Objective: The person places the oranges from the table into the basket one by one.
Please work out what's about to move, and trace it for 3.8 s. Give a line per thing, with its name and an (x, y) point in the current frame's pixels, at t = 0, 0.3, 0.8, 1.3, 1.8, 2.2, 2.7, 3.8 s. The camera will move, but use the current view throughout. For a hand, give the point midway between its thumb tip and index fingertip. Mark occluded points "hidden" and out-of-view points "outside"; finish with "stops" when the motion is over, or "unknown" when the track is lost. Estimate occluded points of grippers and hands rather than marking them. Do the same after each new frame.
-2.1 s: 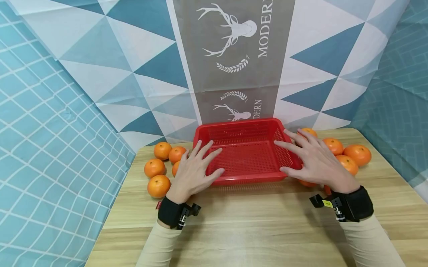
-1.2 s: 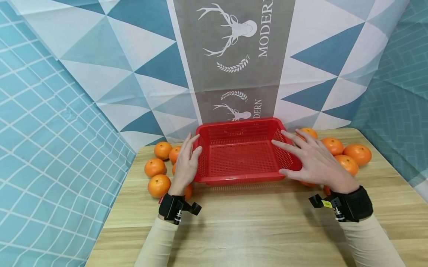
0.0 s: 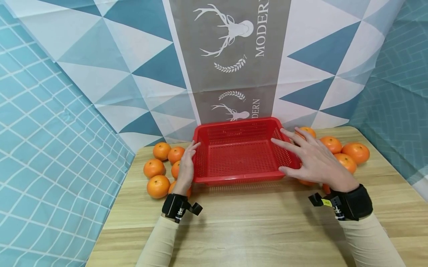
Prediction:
right hand: (275, 155) (275, 155) (276, 154) (294, 147) (308, 160) (301, 168) (296, 172) (296, 178)

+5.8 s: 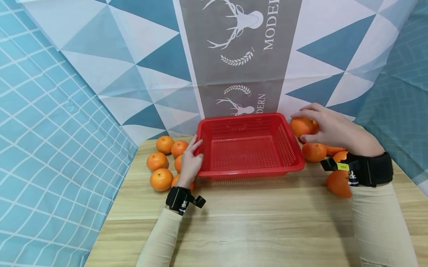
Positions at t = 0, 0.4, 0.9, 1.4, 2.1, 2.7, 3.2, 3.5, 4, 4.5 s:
orange: (304, 127) (289, 120) (269, 121) (263, 124) (263, 135) stops
right hand: (296, 130) (281, 122) (261, 122) (256, 125) (256, 138) (255, 140) (255, 140) (256, 140) (256, 139) (253, 131)

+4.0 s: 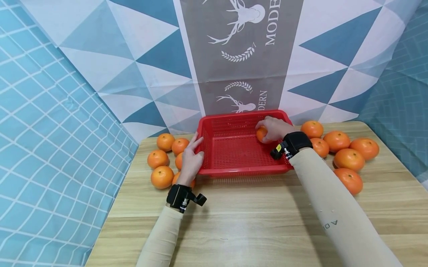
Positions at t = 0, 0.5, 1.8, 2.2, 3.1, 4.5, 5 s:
right hand: (257, 136) (254, 128) (295, 122) (311, 122) (306, 141) (301, 147) (296, 156)

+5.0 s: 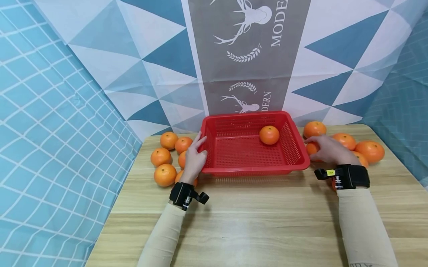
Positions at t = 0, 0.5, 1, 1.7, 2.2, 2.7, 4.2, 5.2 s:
orange: (316, 150) (317, 150) (317, 148) (322, 132) (317, 131) (308, 130) (268, 133) (254, 132)
right hand: (299, 157) (300, 157) (303, 152) (314, 135) (308, 133) (297, 132) (258, 135) (244, 136)

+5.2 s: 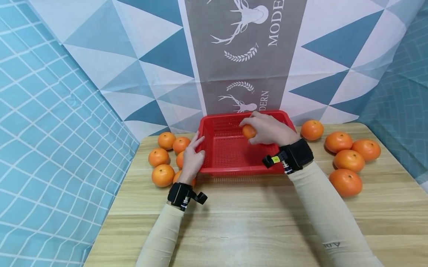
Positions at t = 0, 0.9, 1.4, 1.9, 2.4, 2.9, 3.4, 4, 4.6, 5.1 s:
orange: (251, 131) (245, 120) (244, 126) (244, 132) (244, 135) stops
right hand: (242, 136) (235, 121) (235, 128) (235, 134) (235, 138) (235, 138) (235, 138) (234, 137) (235, 134) (235, 128)

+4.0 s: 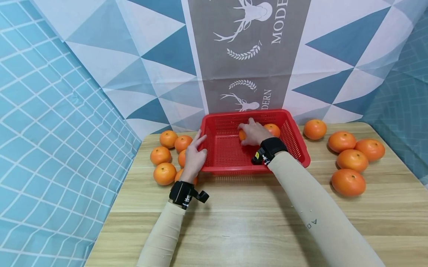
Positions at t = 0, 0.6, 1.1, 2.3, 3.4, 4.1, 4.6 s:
right hand: (237, 136) (237, 133) (237, 127) (261, 116) (301, 114) (308, 122) (308, 127)

